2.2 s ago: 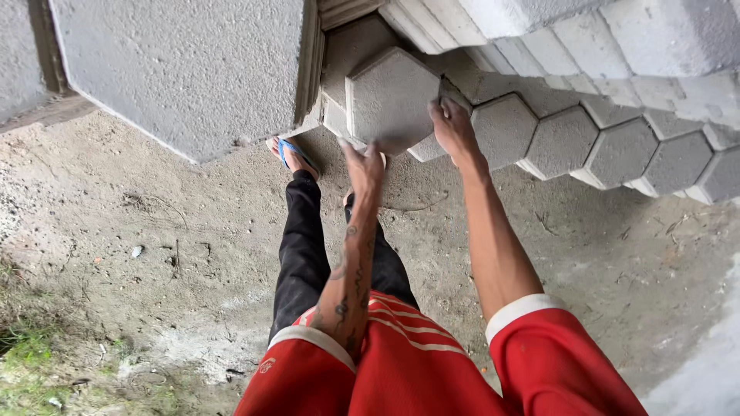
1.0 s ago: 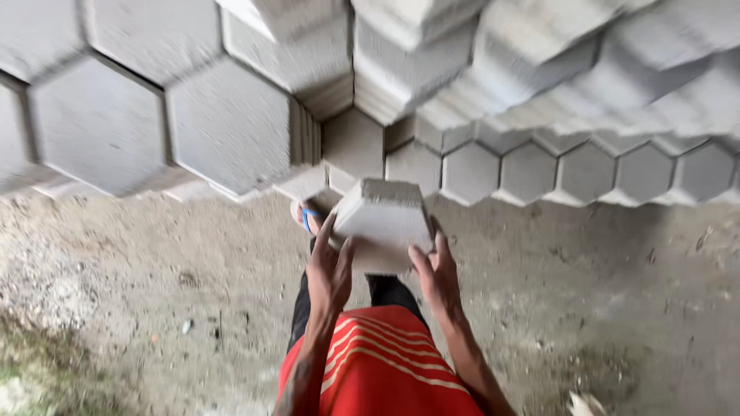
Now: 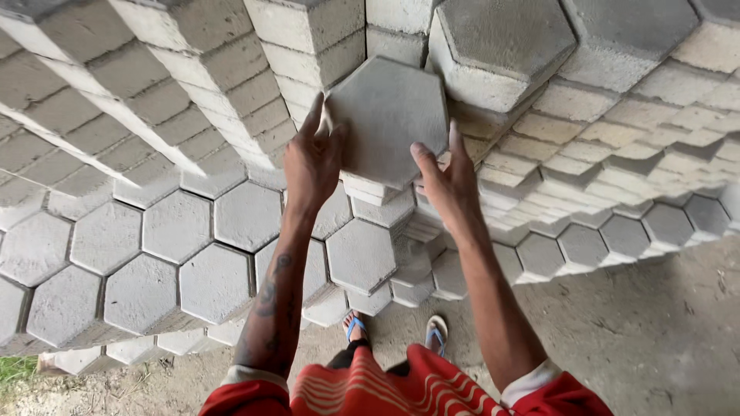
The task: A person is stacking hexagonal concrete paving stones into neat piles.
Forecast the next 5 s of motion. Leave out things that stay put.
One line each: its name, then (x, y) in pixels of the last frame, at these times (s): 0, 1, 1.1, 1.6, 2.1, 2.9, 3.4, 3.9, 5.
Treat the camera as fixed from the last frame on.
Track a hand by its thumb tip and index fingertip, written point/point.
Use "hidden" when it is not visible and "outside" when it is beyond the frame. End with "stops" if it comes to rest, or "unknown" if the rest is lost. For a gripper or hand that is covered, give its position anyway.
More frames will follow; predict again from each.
hexagonal concrete paving stone: (386, 121) (383, 94) (384, 93) (375, 88) stops
hexagonal concrete paving stone: (408, 254) (408, 254) (408, 254) (408, 254) (408, 254) (408, 254) (404, 249) (408, 263) (443, 290)
left hand: (343, 130)/(322, 98) (360, 132)/(314, 79) (360, 132)/(316, 80) (336, 139)/(321, 111) (413, 273)/(417, 268) (423, 300)/(422, 298) (386, 301)/(388, 305) (393, 312)/(392, 302) (436, 320)/(412, 312)
right hand: (414, 143)/(454, 118) (378, 131)/(413, 104) (379, 135)/(411, 108) (420, 174)/(418, 155) (456, 253)/(456, 246) (445, 271)/(442, 272) (404, 263)/(402, 270) (429, 282)/(427, 278) (459, 287)/(463, 277)

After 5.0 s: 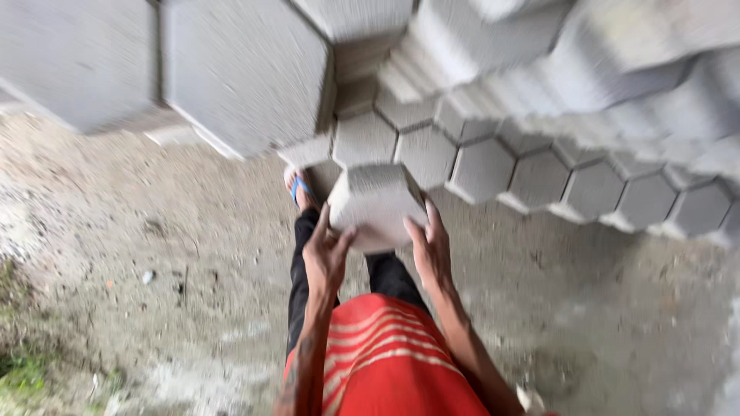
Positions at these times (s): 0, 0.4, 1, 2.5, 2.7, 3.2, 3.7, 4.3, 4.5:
hexagonal concrete paving stone: (245, 72) (245, 72) (245, 72) (245, 72) (245, 72) (245, 72) (219, 114) (246, 132) (239, 129)
left hand: (352, 232)/(325, 205) (296, 313)/(211, 213) unknown
right hand: (405, 213)/(423, 191) (570, 413)/(626, 242) unknown

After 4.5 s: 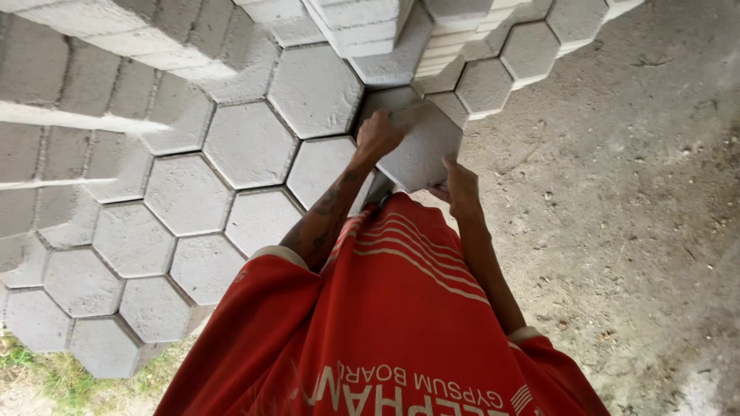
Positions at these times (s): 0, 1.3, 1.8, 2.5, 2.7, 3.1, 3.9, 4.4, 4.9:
hexagonal concrete paving stone: (419, 146) (308, 99) (297, 66) (293, 83) stops
hexagonal concrete paving stone: (382, 102) (382, 102) (382, 102) (382, 102) (382, 102) (389, 129) (414, 143) (422, 145) (429, 149)
left hand: (407, 129)/(392, 114) (245, 112)/(256, 117) (241, 82)/(231, 71) (296, 139)/(284, 126) (332, 160)/(328, 146) (377, 188)/(391, 196) (404, 170)/(400, 174) (420, 172)/(397, 182) (427, 181)/(402, 177)
right hand: (444, 157)/(446, 163) (316, 96)/(329, 112) (311, 67)/(324, 71) (407, 141)/(406, 133) (434, 149)/(430, 143) (421, 111)/(427, 121) (443, 125)/(446, 112) (444, 118)/(438, 107) (444, 137)/(451, 116)

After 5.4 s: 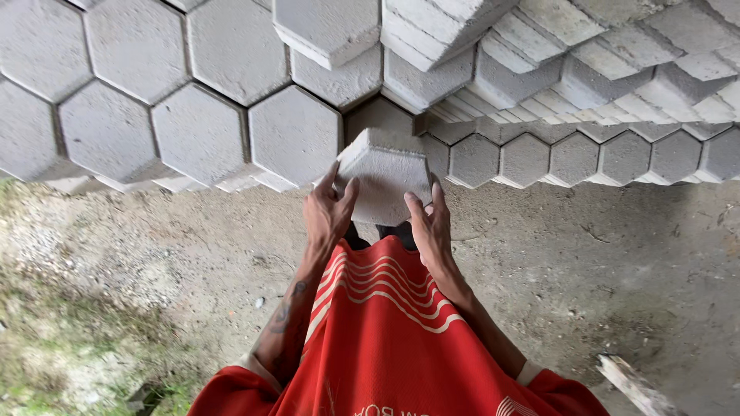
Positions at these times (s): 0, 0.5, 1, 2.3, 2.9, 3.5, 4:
hexagonal concrete paving stone: (384, 177) (310, 48) (303, 23) outside stops
hexagonal concrete paving stone: (379, 116) (379, 116) (379, 116) (379, 116) (379, 116) (382, 160) (386, 170)
left hand: (354, 181)/(337, 165) (263, 19)/(248, 2) (269, 84)/(226, 3) (290, 74)/(267, 32) (354, 195)/(357, 188) (363, 190)/(355, 189) (373, 194)/(371, 193)
right hand: (407, 187)/(430, 171) (319, 79)/(368, 71) (276, 95)/(351, 73) (342, 104)/(367, 79) (409, 172)/(416, 170) (390, 189)/(396, 194) (416, 162)/(418, 152)

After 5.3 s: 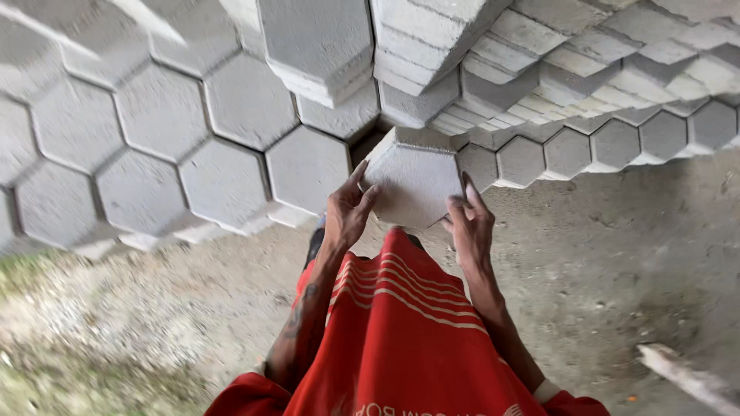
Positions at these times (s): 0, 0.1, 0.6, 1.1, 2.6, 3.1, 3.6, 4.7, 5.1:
hexagonal concrete paving stone: (412, 179) (397, 158) (297, 60) (306, 29) (297, 72) stops
hexagonal concrete paving stone: (364, 147) (364, 147) (364, 147) (364, 147) (364, 147) (364, 147) (364, 147) (392, 181) (395, 183)
left hand: (375, 190)/(365, 165) (354, 166)/(348, 140) (237, 42)/(237, 40) (290, 100)/(243, 43) (337, 183)/(343, 167) (384, 199)/(388, 202) (393, 230)/(394, 229) (379, 209)/(366, 202) (375, 204)/(367, 190)
right hand: (449, 201)/(466, 175) (433, 183)/(456, 157) (342, 84)/(366, 67) (301, 101)/(358, 72) (383, 200)/(399, 183) (431, 214)/(440, 212) (416, 168)/(418, 173) (410, 177)/(412, 167) (412, 183)/(418, 170)

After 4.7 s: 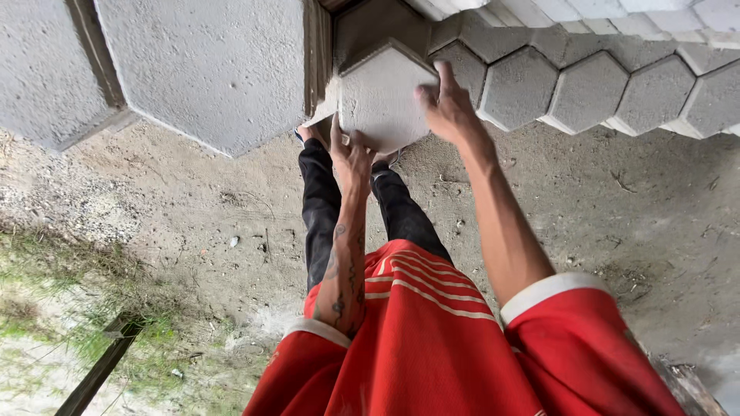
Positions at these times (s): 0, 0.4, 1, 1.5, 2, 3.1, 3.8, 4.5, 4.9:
hexagonal concrete paving stone: (387, 98) (391, 103) (408, 220) hidden hidden hidden hidden hidden hidden
left hand: (357, 133)/(337, 112) (350, 124)/(341, 94) (344, 237)/(304, 177) unknown
right hand: (423, 88)/(430, 66) (422, 99)/(439, 74) (475, 266)/(509, 191) unknown

